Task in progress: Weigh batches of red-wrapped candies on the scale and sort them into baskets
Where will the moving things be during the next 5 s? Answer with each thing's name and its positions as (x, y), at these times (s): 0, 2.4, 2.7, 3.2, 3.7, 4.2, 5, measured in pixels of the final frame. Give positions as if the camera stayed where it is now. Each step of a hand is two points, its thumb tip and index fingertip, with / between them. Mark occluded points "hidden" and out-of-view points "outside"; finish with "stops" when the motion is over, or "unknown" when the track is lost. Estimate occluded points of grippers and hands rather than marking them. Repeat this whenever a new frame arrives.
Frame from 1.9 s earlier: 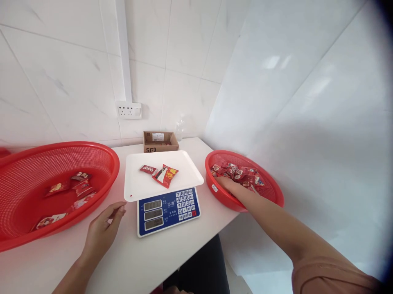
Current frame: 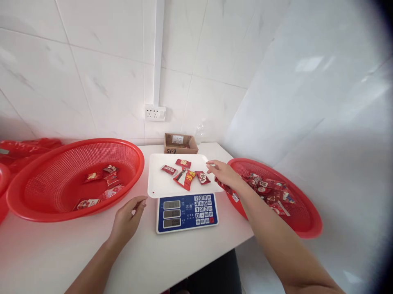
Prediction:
small orange-red candy: hidden hidden (214, 171) (195, 184) stops
left hand: (145, 203)/(146, 200) (145, 203)/(147, 201) (145, 203)/(146, 201) (144, 203)/(146, 200) (145, 202)/(146, 199) (145, 202)/(146, 199) (166, 177)/(174, 170)
right hand: (207, 166)/(205, 165) (241, 184)/(235, 180) (217, 172)/(211, 163) (237, 190)/(235, 181) (240, 199)/(239, 190) (240, 197)/(238, 188) (239, 195)/(236, 188)

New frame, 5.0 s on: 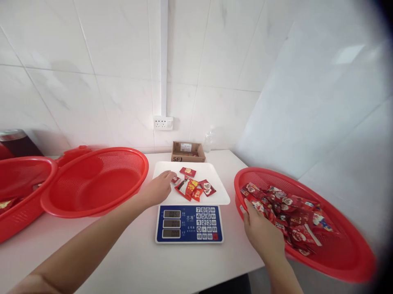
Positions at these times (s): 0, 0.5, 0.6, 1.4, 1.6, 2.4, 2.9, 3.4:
dark red chocolate bar packet: (175, 180) (147, 186) (140, 188) (91, 199) stops
red, yellow and white snack packet: (187, 188) (187, 188) (187, 188) (184, 179) (157, 165) (130, 176) stops
small red packet with pale yellow label: (188, 171) (188, 171) (188, 171) (188, 171) (188, 171) (188, 171) (188, 171) (179, 173)
red packet with white logo: (207, 188) (207, 188) (207, 188) (207, 188) (207, 188) (204, 183) (122, 185) (103, 197)
small orange-red candy: (197, 194) (197, 194) (197, 194) (194, 190) (193, 189) hidden hidden (123, 186)
red basket full of candies: (298, 222) (299, 219) (299, 220) (292, 215) stops
left hand: (167, 185)/(177, 178) (145, 167)/(151, 162) (136, 167)/(139, 164) (182, 185)/(182, 170) (155, 170)/(154, 155) unknown
right hand: (247, 211)/(245, 201) (249, 213)/(245, 203) (248, 212)/(245, 202) (198, 193)/(193, 189) (198, 191)/(193, 188) (207, 188)/(203, 180) (159, 171)/(156, 158) (181, 174)/(179, 173)

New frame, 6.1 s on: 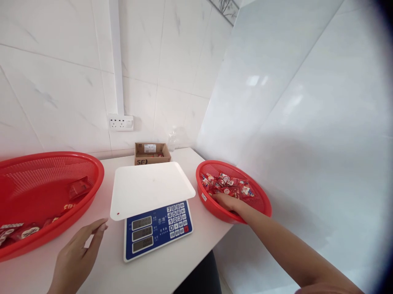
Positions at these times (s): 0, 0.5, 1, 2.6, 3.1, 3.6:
red and white spotted candy packet: hidden (225, 172) (154, 179) (146, 181) stops
small dark red candy packet: hidden hidden (160, 175) (151, 190) stops
small cream-colored candy: hidden hidden hidden hidden (188, 185) (160, 194)

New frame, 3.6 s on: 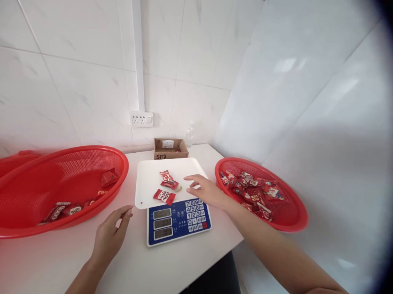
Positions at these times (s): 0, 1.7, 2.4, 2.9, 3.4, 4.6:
red candy packet with white lettering: hidden hidden (191, 177) (181, 186) stops
red patterned candy packet: hidden hidden (199, 169) (186, 172) (171, 175) (173, 176)

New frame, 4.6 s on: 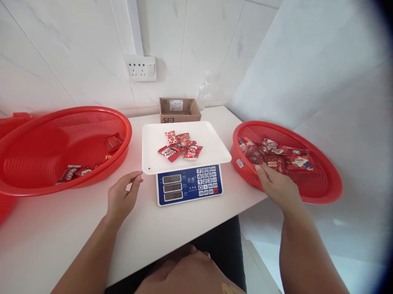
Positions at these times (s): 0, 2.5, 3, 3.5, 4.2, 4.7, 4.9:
red candy packet with white label: (169, 152) (169, 152) (169, 152) (169, 152) (175, 149) (103, 173) (103, 173)
red plastic basket: (63, 149) outside outside stops
red plastic basket: hidden (78, 140) (78, 140) (76, 150) (74, 155) stops
left hand: (138, 178)/(140, 174) outside/(26, 158) (16, 194)/(35, 168) (79, 186)/(77, 182) (164, 156)/(173, 150) (133, 166)/(134, 153) (135, 179)/(138, 169)

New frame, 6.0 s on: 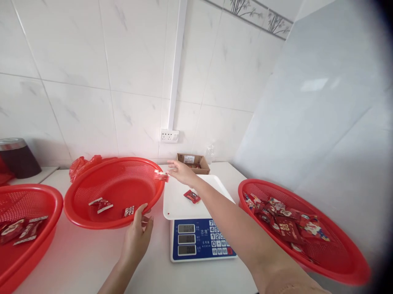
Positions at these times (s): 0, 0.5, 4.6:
red and white spotted candy packet: (161, 176) (110, 214) (110, 214)
red plastic basket: (115, 192) (116, 193) (131, 191)
left hand: (151, 216)/(147, 207) (152, 217)/(149, 207) (155, 223)/(154, 217)
right hand: (169, 172)/(168, 165) (199, 190)/(194, 184) (283, 238)/(270, 225)

